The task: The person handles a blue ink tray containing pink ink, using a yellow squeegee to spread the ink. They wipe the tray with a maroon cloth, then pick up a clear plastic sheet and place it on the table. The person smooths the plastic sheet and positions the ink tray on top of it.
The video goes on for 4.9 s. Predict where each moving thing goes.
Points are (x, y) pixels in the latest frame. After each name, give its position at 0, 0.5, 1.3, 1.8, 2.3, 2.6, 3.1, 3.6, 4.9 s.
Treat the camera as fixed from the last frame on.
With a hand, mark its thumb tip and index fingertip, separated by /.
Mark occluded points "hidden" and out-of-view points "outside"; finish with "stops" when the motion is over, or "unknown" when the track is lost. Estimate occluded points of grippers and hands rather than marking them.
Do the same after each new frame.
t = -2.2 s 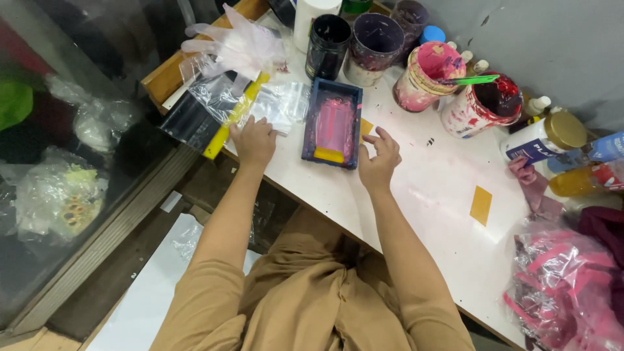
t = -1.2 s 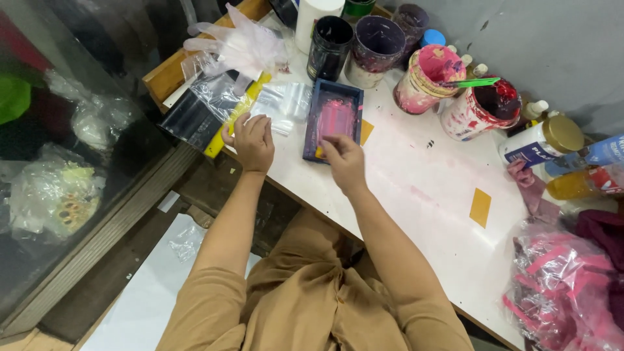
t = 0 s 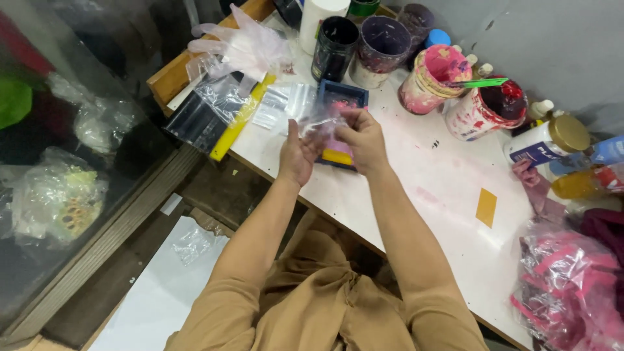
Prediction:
clear plastic sheet: (320, 125) (414, 158) (402, 165) (405, 180) (409, 180) (413, 181) (412, 180) (411, 179) (431, 191)
clear plastic sheet: (320, 125) (402, 148) (354, 113) (258, 91) (306, 101) (314, 98) (211, 56) (212, 78) (231, 83)
left hand: (288, 116)/(313, 121) (400, 146)/(390, 148) (352, 108)/(368, 118) (228, 79)/(224, 86) (320, 115)/(282, 103) (302, 103)/(281, 89) (201, 64)/(176, 48) (197, 69)/(149, 79) (396, 164)/(393, 150)
right hand: (335, 130)/(340, 113) (443, 177)/(449, 165) (440, 171)/(442, 170) (443, 182)/(446, 181) (452, 179)/(450, 175) (455, 181)/(455, 177) (452, 183)/(453, 181) (451, 184)/(453, 183) (467, 193)/(473, 184)

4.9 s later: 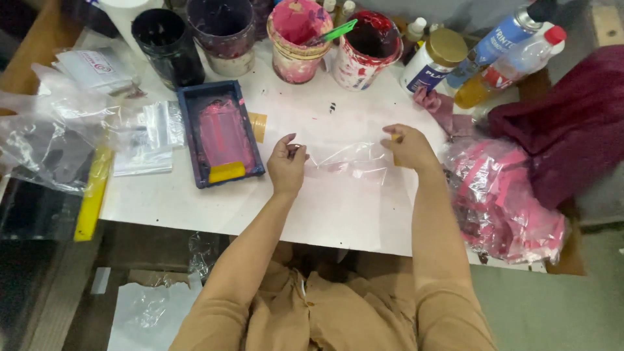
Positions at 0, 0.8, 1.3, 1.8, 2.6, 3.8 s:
small maroon-pink cloth: (427, 99) (368, 95) (328, 102) (332, 113) (338, 123) (335, 126)
left hand: (302, 148)/(293, 135) (307, 153)/(306, 144) stops
right hand: (382, 145)/(385, 133) (365, 100)/(369, 85) (334, 117)/(324, 103) (342, 124)/(330, 116) (348, 128)/(337, 126) (337, 129)/(338, 130)

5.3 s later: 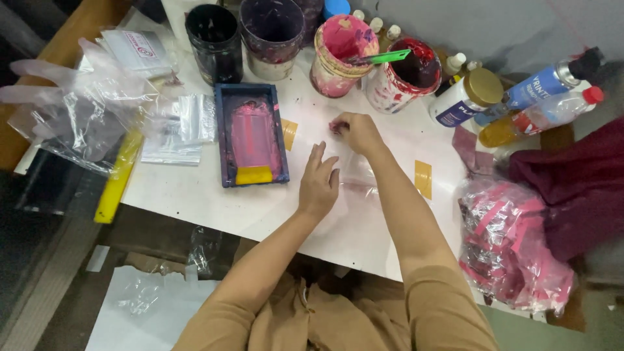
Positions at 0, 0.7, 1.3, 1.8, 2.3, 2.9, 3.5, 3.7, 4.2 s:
blue ink tray with pink ink: (251, 135) (254, 135) (255, 136) (254, 136) (254, 135) (263, 135) stops
clear plastic sheet: (363, 183) (384, 186) stops
small maroon-pink cloth: (337, 127) (276, 96) (276, 100) (278, 110) (284, 129) (303, 115) (290, 117) (289, 117) (291, 132)
left hand: (335, 168)/(335, 158) (247, 138)/(225, 106) (234, 166)/(224, 110) (234, 167)/(225, 111) (234, 166)/(225, 109) (236, 170)/(231, 110) (240, 168)/(231, 111) stops
right hand: (339, 130)/(332, 124) (279, 97)/(269, 89) (276, 105)/(271, 96) (283, 110)/(274, 111) (286, 128)/(278, 128) (300, 118)/(301, 104) (296, 123)/(284, 114) (287, 124)/(284, 115) (293, 133)/(286, 132)

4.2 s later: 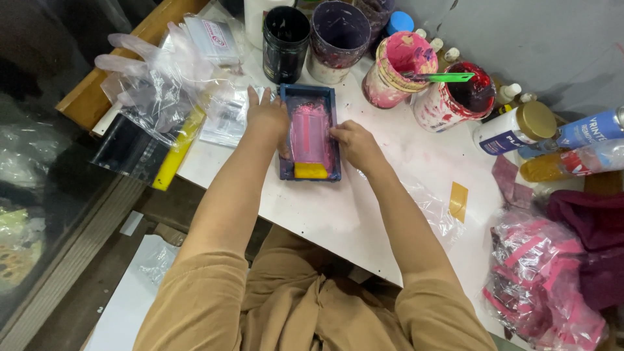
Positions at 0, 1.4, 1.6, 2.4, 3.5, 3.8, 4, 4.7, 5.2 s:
small maroon-pink cloth: (333, 134) (336, 144) (351, 103) (332, 137) (351, 147) (336, 152) (335, 151) (336, 95) (336, 99)
left hand: (283, 159)/(283, 103) (272, 149)/(286, 106) (275, 139)/(288, 107) (273, 142)/(286, 109) (272, 140)/(287, 109) (269, 145)/(285, 108) (272, 152)/(284, 108) (279, 153)/(286, 105) (275, 142)/(286, 107)
right hand: (335, 134)/(329, 132) (339, 147)/(330, 148) (348, 108)/(343, 103) (337, 139)/(328, 139) (356, 145)/(352, 134) (342, 154)/(333, 149) (335, 159)/(334, 145) (333, 98)/(332, 90) (334, 105)/(333, 97)

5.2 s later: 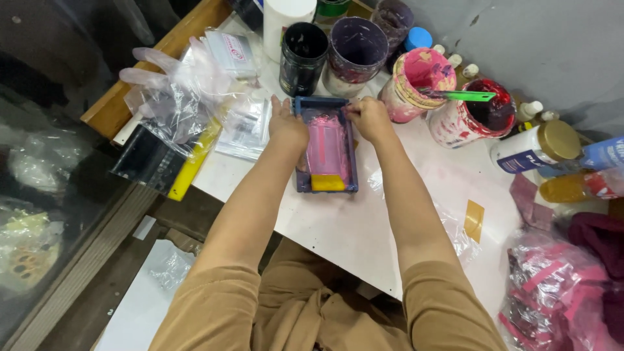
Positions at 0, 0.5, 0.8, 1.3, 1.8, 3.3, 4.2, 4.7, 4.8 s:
blue ink tray with pink ink: (326, 143) (324, 144) (323, 144) (321, 142) (301, 142) stops
clear plastic sheet: (438, 215) (438, 215) (438, 215) (438, 215) (438, 215) (430, 212) (424, 210) (435, 212) (435, 211)
small maroon-pink cloth: (350, 110) (352, 159) (358, 185) (365, 176) (340, 179) (459, 174) (421, 153) (376, 122) (368, 120)
left hand: (288, 152)/(300, 118) (298, 140)/(302, 128) (298, 152)/(300, 126) (297, 154)/(275, 132) (283, 147)/(258, 128) (391, 210)/(384, 190) (391, 204)/(382, 186) (376, 199)/(380, 187) (374, 199)/(380, 185)
right hand: (348, 115)/(347, 108) (352, 164)/(349, 158) (357, 192)/(355, 182) (362, 176)/(363, 169) (335, 180)/(336, 173) (453, 173)/(461, 165) (415, 154)/(413, 157) (375, 125)/(372, 126) (367, 121)/(364, 123)

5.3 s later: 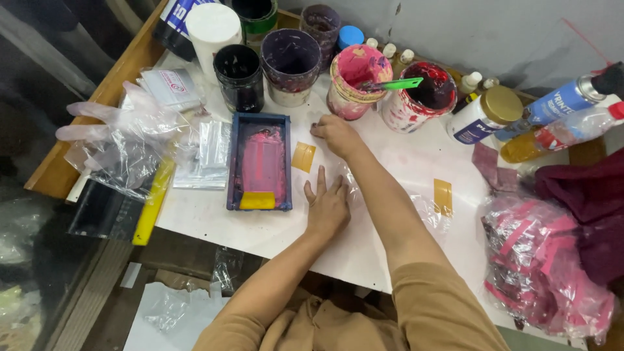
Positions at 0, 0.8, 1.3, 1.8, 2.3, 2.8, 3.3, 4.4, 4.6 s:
clear plastic sheet: (408, 205) (398, 208) (391, 207) (408, 204) (405, 202) (403, 202) (404, 199) (402, 209) (398, 210)
small maroon-pink cloth: (316, 128) (448, 163) (374, 153) (318, 126) (321, 118) (316, 125) (299, 118) hidden hidden
right hand: (317, 131)/(311, 134) (448, 167)/(444, 169) (375, 157)/(375, 162) (318, 129)/(314, 132) (321, 126)/(318, 123) (321, 130)/(317, 130) (301, 124)/(296, 126) (441, 169)/(441, 171) (393, 159)/(391, 160)

